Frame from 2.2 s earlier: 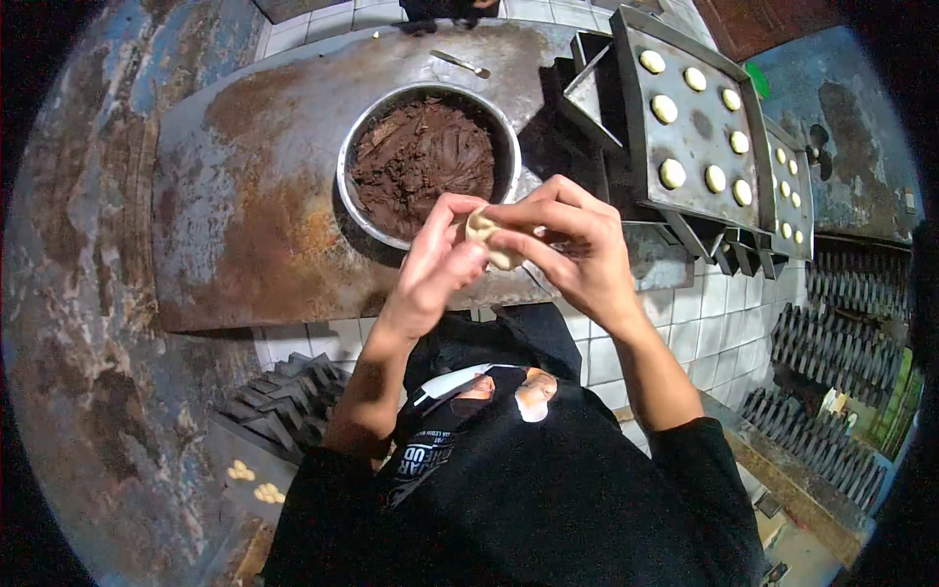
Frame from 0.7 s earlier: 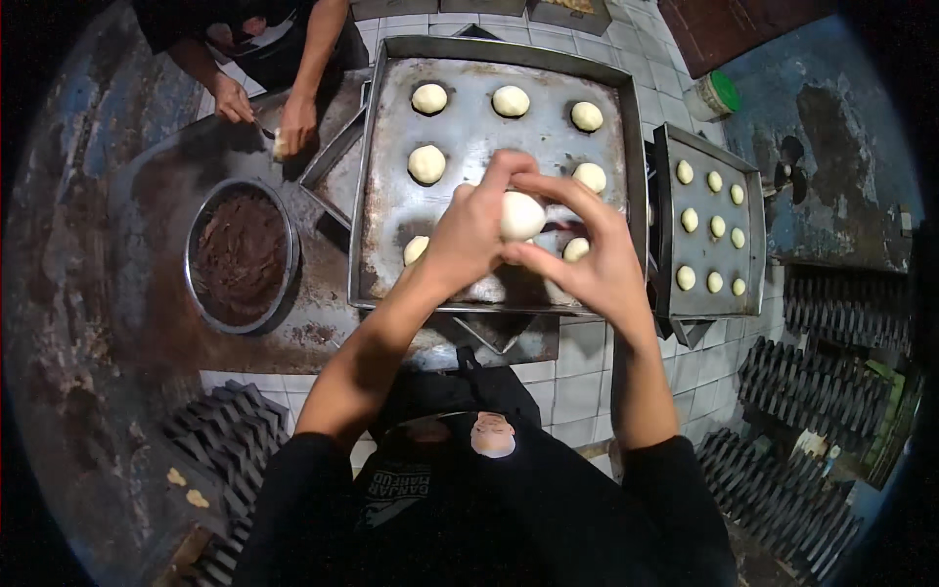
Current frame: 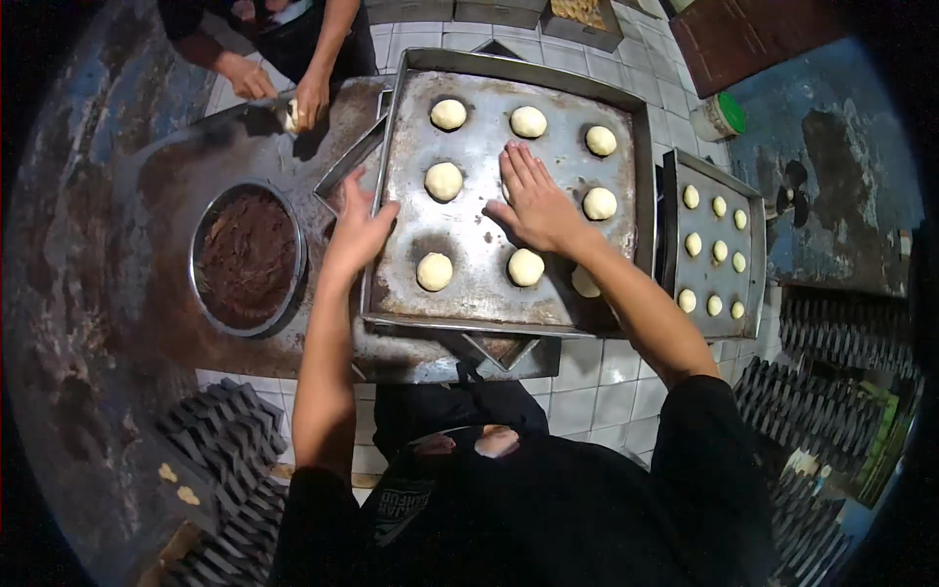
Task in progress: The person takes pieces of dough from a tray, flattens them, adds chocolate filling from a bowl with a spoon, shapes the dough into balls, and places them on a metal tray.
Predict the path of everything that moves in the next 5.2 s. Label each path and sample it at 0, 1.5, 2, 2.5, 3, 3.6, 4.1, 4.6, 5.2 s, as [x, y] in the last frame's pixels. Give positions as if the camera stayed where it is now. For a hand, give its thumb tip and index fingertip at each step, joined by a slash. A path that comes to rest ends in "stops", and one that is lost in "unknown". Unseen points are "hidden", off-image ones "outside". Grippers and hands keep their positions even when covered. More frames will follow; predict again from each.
metal baking tray with nine buns: [511, 198] [720, 263] stops
piece of dough: [515, 188] [726, 259] stops
piece of dough: hidden [536, 226] [528, 221] [246, 349] [216, 382] [205, 371] [183, 368] [179, 356] [205, 369]
metal spoon: hidden hidden hidden hidden hidden [262, 337] [251, 308] [182, 352] [299, 343]
left hand: [396, 203]/[369, 169] [378, 259]/[372, 232] [364, 322]/[360, 297] [222, 308]/[248, 336] [242, 375]/[232, 350] [219, 379]/[216, 366] [176, 374]/[192, 357] [152, 339]/[190, 342] [178, 345]/[217, 354]
right hand: [497, 200]/[511, 155] [681, 327]/[650, 331] [515, 237]/[527, 227] [242, 358]/[252, 343] [189, 353]/[208, 355] [279, 346]/[271, 334] [259, 309]/[260, 298] [221, 370]/[190, 352] [319, 359]/[312, 345]

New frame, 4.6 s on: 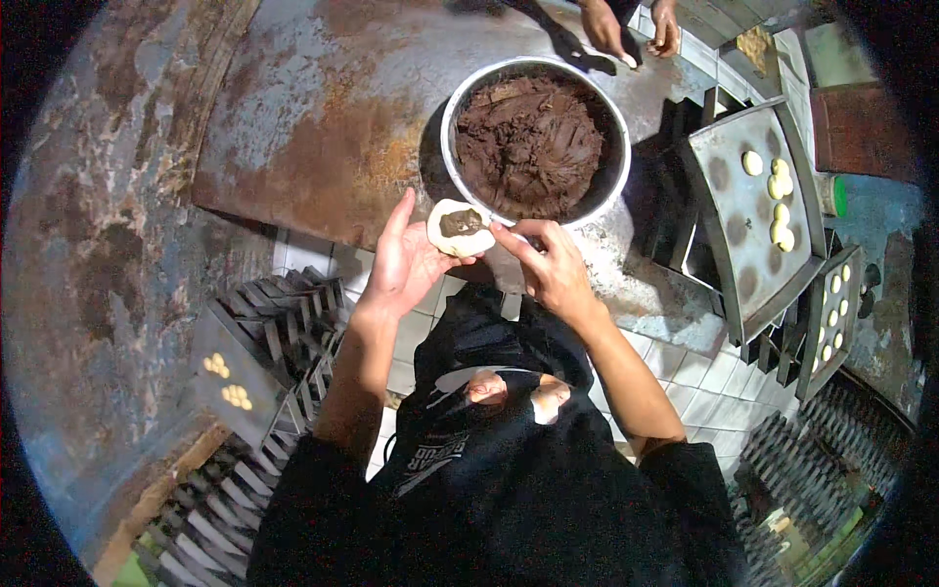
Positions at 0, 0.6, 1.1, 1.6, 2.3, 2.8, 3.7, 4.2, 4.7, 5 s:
piece of dough: [459, 229] [502, 261] [542, 289] [531, 243] [562, 245] [640, 248] [772, 287] [740, 231] stops
piece of dough: [786, 239] [786, 239] [786, 239] [786, 239] [786, 239] [786, 239] [786, 239] [786, 239] [784, 236] [772, 255]
metal spoon: [483, 226] [578, 261] [587, 269] [601, 281] stops
left hand: [405, 190]/[476, 215] [458, 214]/[516, 245] [509, 221]/[549, 278] [538, 246]/[547, 232] [559, 238]/[572, 217] [656, 251]/[649, 217] [755, 297]/[771, 255] [722, 266]/[742, 206] stops
right hand: [522, 268]/[497, 230] [585, 284]/[590, 268] [541, 322]/[535, 251] [547, 285]/[575, 199] [560, 287]/[592, 197] [632, 272]/[628, 233] [772, 308]/[778, 284] [721, 239]/[732, 214] [779, 231]/[788, 215] [774, 266]/[780, 253]

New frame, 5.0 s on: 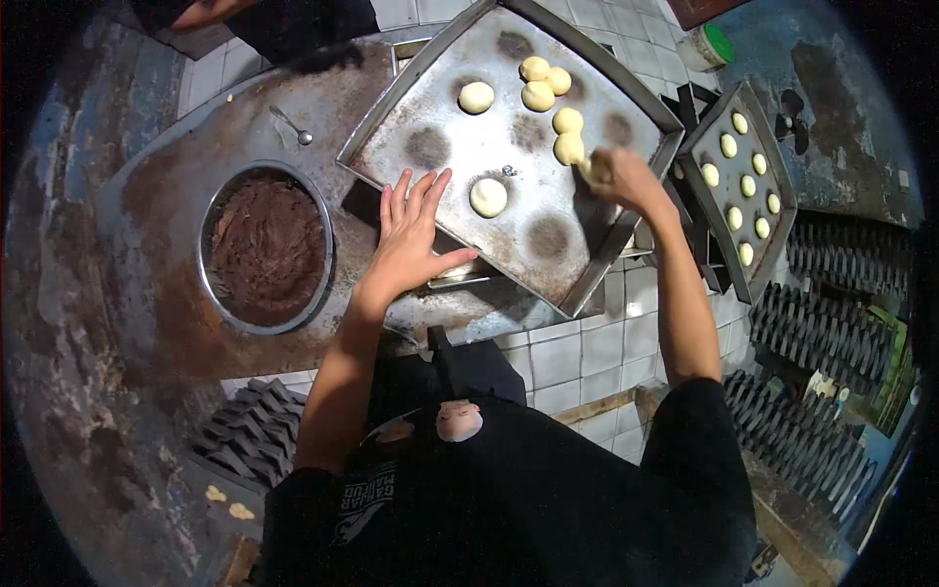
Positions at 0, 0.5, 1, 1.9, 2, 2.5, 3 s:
piece of dough: [596, 172] [402, 285] [254, 349] [230, 369] [230, 370] [233, 364] [234, 354]
metal spoon: [299, 374] [299, 374] [299, 374] [295, 308] [286, 296] [275, 321] [275, 340]
left hand: [476, 255]/[449, 173] [372, 242]/[388, 271] [227, 322]/[246, 309] [238, 368]/[234, 359] [238, 369]/[235, 359] [245, 363]/[238, 353] [247, 354]/[238, 342]
right hand: [599, 187]/[602, 165] [387, 302]/[397, 279] [216, 323]/[228, 336] [301, 319]/[287, 304] [291, 311]/[284, 300] [279, 320]/[272, 316] [312, 370]/[278, 355]

